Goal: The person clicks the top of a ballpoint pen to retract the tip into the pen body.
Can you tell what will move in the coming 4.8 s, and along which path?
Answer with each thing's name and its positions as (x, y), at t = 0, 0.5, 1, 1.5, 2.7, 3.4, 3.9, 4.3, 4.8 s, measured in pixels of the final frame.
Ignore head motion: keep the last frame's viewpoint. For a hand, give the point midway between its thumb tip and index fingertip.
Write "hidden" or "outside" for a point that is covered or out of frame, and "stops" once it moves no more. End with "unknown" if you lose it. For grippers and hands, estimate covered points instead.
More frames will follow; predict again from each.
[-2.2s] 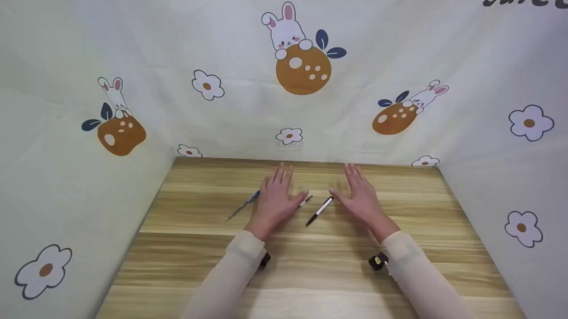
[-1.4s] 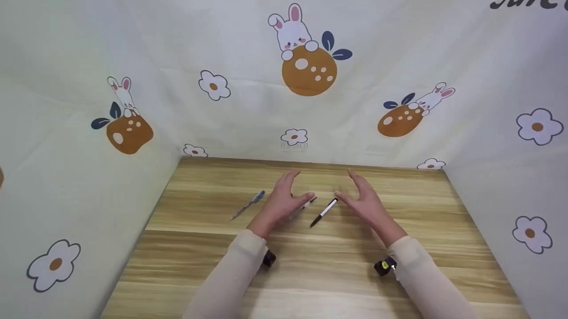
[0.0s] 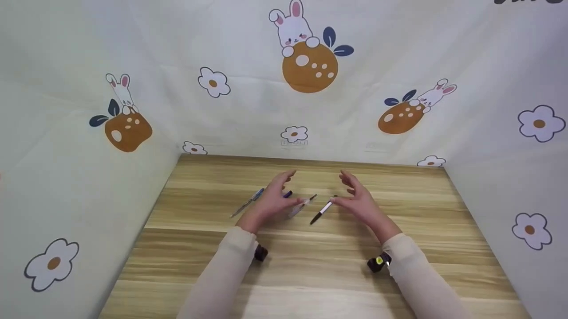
left hand: (296, 188) (288, 188) (280, 189) (270, 189) (251, 197) (244, 203) stops
right hand: (335, 188) (322, 186) (314, 185) (304, 185) (286, 184) (275, 186) (271, 186) (267, 188) (264, 190)

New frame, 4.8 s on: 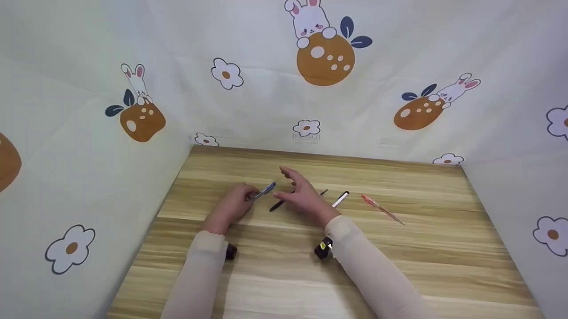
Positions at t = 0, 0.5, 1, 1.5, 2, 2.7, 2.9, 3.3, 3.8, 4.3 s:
light blue translucent pen: (260, 196) (261, 195) (269, 188) (281, 189) (294, 189) (307, 191) (310, 192) (317, 193) (322, 193) (325, 192)
left hand: (252, 200) (253, 200) (263, 196) (274, 197) (286, 198) (300, 201) (304, 202) (311, 204) (317, 205) (320, 205)
right hand: (274, 183) (275, 183) (284, 179) (294, 178) (302, 177) (313, 177) (315, 178) (318, 178) stops

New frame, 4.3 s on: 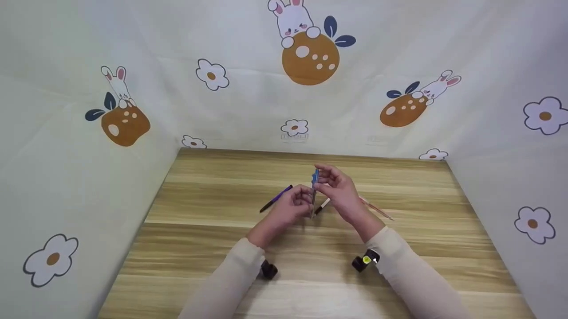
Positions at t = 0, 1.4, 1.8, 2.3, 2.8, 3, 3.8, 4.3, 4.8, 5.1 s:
light blue translucent pen: (314, 191) (317, 191) (317, 191) (317, 193) (315, 190) (310, 190) (293, 188) (281, 188) (268, 190) (262, 189)
left hand: (310, 204) (313, 203) (312, 203) (313, 204) (308, 203) (303, 202) (285, 199) (271, 198) (261, 197) (256, 197)
right hand: (312, 178) (314, 177) (313, 178) (313, 180) (313, 178) (312, 178) (309, 181) (303, 182) (293, 181) (290, 180)

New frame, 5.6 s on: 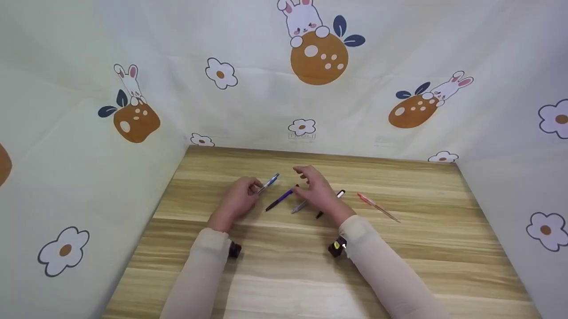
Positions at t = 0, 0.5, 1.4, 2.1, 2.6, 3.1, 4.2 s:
left hand: (256, 194) (252, 193) (247, 190) (247, 192) (253, 189) (271, 195) (277, 202)
right hand: (290, 181) (287, 182) (287, 182) (288, 183) (291, 183) (297, 185) (303, 189)

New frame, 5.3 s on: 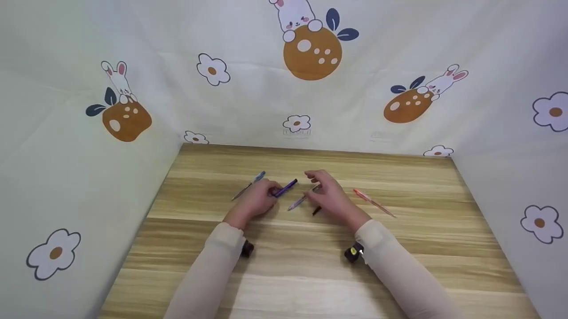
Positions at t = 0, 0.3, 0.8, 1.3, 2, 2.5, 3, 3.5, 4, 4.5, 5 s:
dark purple pen: (282, 191) (290, 186) (301, 186) (312, 187) (316, 188) (317, 189) (318, 187) (317, 185) (313, 187) (304, 187) (294, 186)
left hand: (274, 197) (283, 194) (295, 193) (307, 194) (312, 197) (314, 197) (315, 196) (313, 194) (307, 196) (297, 196) (287, 194)
right hand: (302, 185) (305, 179) (310, 172) (313, 169) (313, 171) (314, 170) (315, 170) (316, 167) (314, 169) (311, 173) (307, 176)

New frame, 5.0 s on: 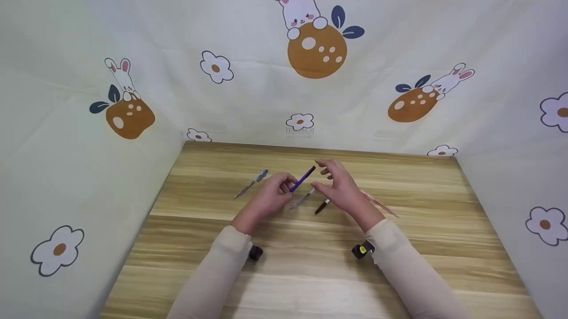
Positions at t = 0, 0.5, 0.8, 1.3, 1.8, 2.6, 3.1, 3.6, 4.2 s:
dark purple pen: (297, 184) (289, 185) (285, 186) (280, 187) (275, 187) (275, 187) (275, 187) (284, 182) (284, 182)
left hand: (290, 193) (282, 192) (278, 193) (274, 193) (268, 193) (268, 192) (268, 193) (278, 191) (292, 195)
right hand: (310, 175) (304, 176) (301, 178) (295, 180) (292, 181) (292, 182) (294, 183) (306, 185) (315, 188)

